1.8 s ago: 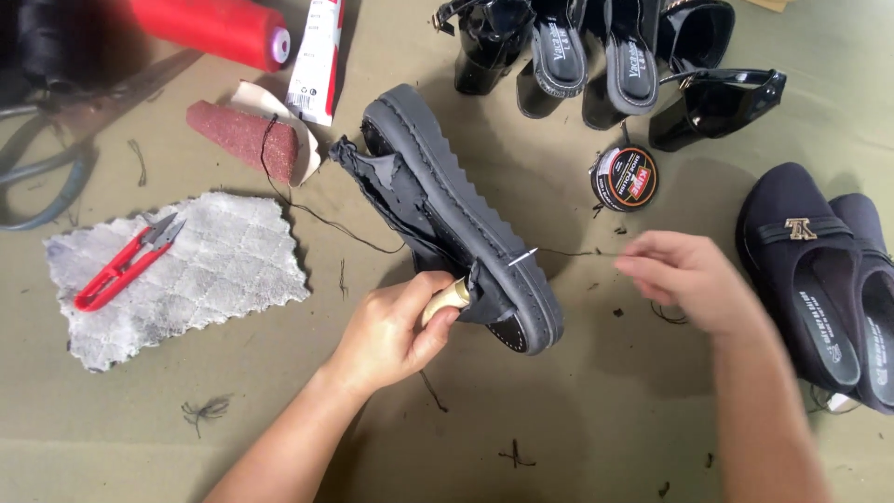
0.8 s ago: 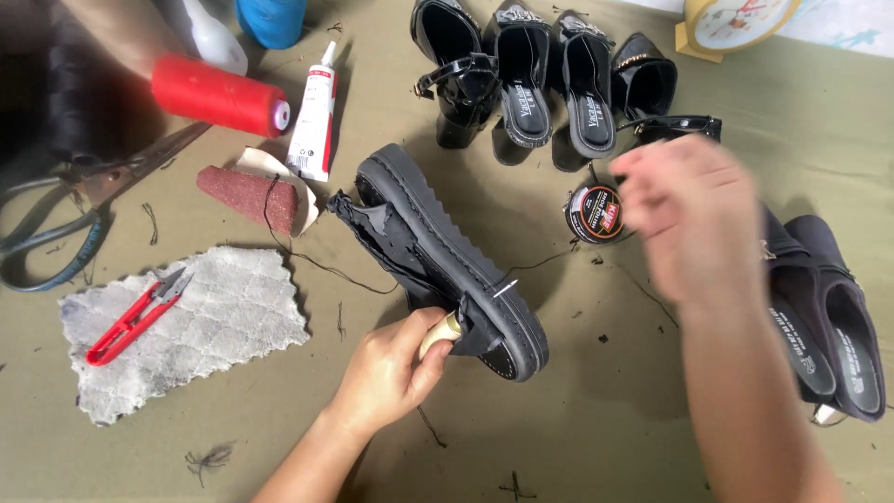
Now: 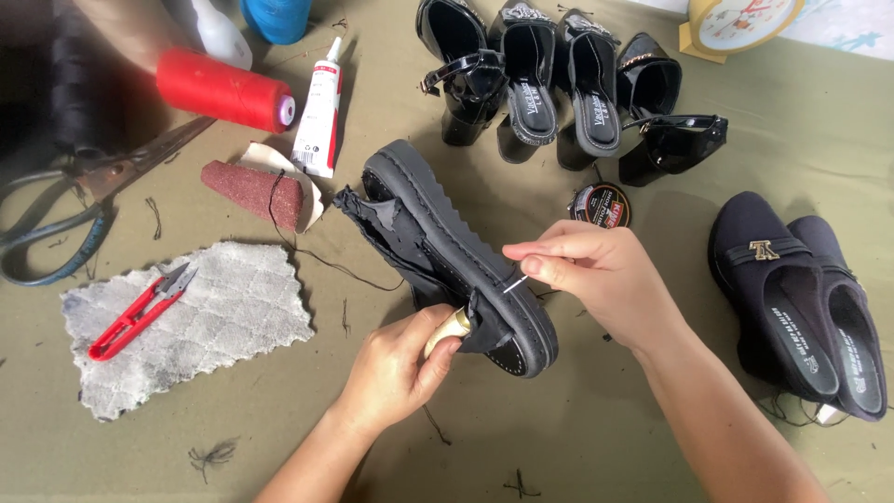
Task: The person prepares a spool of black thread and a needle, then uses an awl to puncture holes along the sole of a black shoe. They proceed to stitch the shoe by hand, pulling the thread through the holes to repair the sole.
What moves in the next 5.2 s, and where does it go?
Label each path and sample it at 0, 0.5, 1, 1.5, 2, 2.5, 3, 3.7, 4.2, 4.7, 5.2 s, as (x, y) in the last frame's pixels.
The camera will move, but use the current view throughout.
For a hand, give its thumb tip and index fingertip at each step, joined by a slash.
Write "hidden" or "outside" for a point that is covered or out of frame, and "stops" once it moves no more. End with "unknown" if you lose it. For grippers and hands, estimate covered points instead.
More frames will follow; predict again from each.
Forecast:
worn black platform sandal: (448, 260) (447, 258) (446, 258) (445, 261) (455, 257) (459, 246) (459, 242) (472, 240) (474, 245) (474, 237) (462, 256)
wooden-handled awl: (455, 326) (456, 322) (468, 324) (484, 324) (492, 327) (491, 330) (486, 337) (494, 341) (485, 349) (475, 344) (472, 346)
long black thread: (545, 292) (523, 290) (528, 269) (658, 301) (658, 301) (658, 301) (465, 305) (474, 300) (474, 302) (472, 296) (485, 303)
left hand: (451, 338)/(452, 319) (451, 337)/(451, 315) (464, 346)/(460, 319) (482, 345)/(475, 333) (490, 348)/(479, 334) (490, 356)/(474, 326) (482, 363)/(472, 345) (483, 354)/(490, 370) (479, 369)/(478, 360) (469, 379)/(457, 353) (460, 357)/(467, 372)
right hand: (526, 263)/(510, 246) (527, 296)/(512, 272) (558, 293)/(543, 279) (534, 295)/(550, 267) (527, 314)/(561, 279) (535, 303)/(563, 277) (541, 299)/(565, 277) (546, 296)/(566, 272) (548, 293)/(569, 258) (547, 293)/(568, 257) (547, 276)/(557, 249)

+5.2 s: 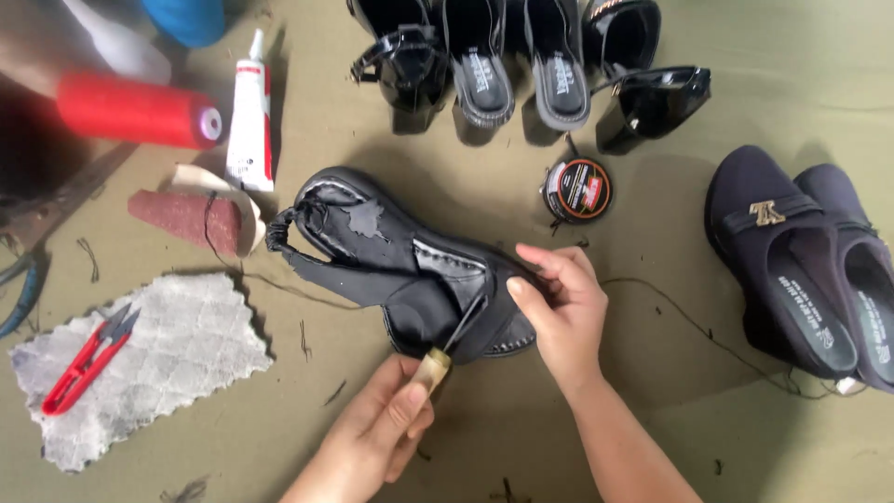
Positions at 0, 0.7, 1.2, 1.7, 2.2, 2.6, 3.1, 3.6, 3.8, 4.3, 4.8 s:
worn black platform sandal: (412, 270) (409, 296) (421, 298) stops
wooden-handled awl: (434, 366) (414, 390) (416, 385) (414, 378) (410, 372) (413, 371) (418, 370) (418, 372) (428, 368) (415, 375) (420, 372)
long black thread: (454, 310) (453, 323) (459, 309) (463, 302) (464, 302) (465, 302) (470, 300) stops
left hand: (419, 383)/(434, 393) (403, 416)/(412, 408) (411, 410)/(407, 403) (409, 406)/(401, 398) (410, 406)/(389, 392) (411, 404)/(388, 401) (413, 403)/(389, 404) (413, 402)/(389, 414) (421, 398)/(398, 408) (409, 404)/(385, 419) (414, 392)/(398, 410)
right hand: (514, 277)/(523, 245) (470, 342)/(478, 285) (476, 344)/(487, 300) (467, 313)/(474, 304) (475, 308)/(481, 310) (476, 305)/(482, 309) (479, 301)/(484, 304) stops

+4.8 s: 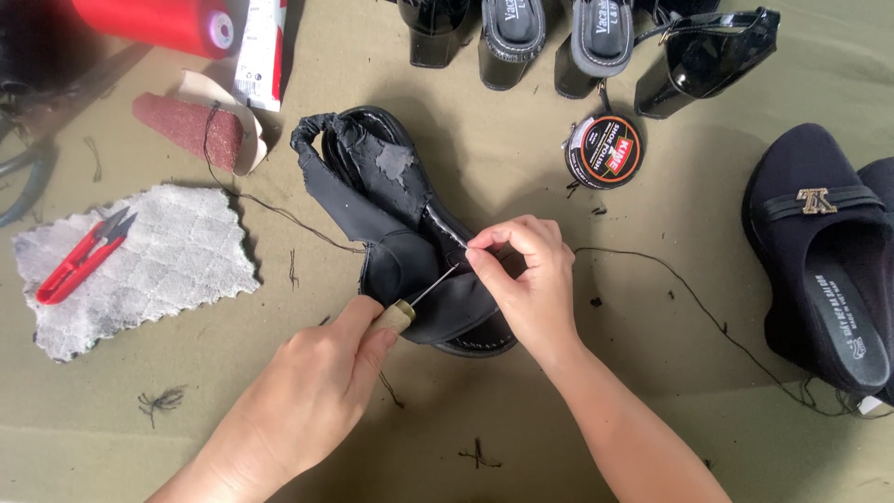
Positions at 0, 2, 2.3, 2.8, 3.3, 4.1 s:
worn black platform sandal: (409, 235) (409, 235) (430, 247) (426, 242) (434, 248) (430, 251)
wooden-handled awl: (398, 316) hidden (450, 169) (459, 177) (466, 182) (466, 197)
long black thread: (465, 251) hidden (513, 239) (513, 250) (535, 238) (555, 219)
right hand: (474, 252)/(475, 257) (537, 263)/(531, 241) (521, 269)/(515, 253) (526, 254)/(533, 262) (564, 244)/(570, 255) (590, 211)/(578, 225)

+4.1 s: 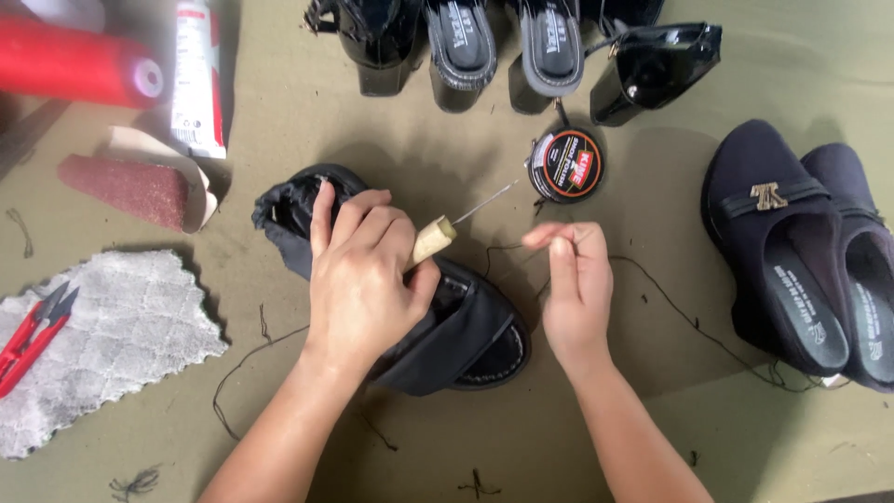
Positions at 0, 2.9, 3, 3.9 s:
worn black platform sandal: (405, 293) (385, 322) stops
wooden-handled awl: (436, 235) (354, 310) stops
long black thread: (528, 247) hidden hidden (484, 332)
left hand: (420, 252)/(411, 246) (355, 304)/(362, 297) stops

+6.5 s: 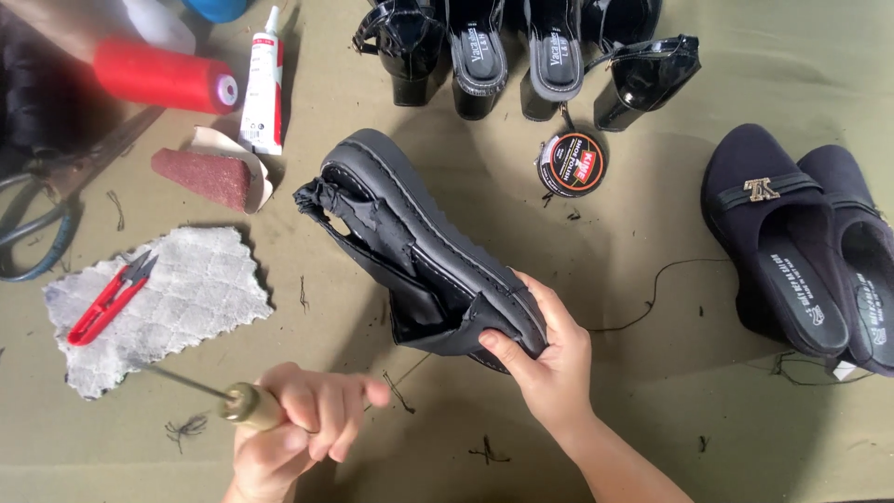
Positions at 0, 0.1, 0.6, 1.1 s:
wooden-handled awl: (247, 404) (262, 399) (276, 352) (284, 342)
long black thread: (408, 372) (401, 368) (395, 359) (381, 349)
left hand: (298, 427)/(302, 441) (312, 424)/(308, 431) (319, 380)/(311, 382) (317, 368)/(312, 369)
right hand: (485, 329)/(508, 275) (486, 327)/(510, 272) (492, 323)/(512, 271) (495, 314)/(502, 276)

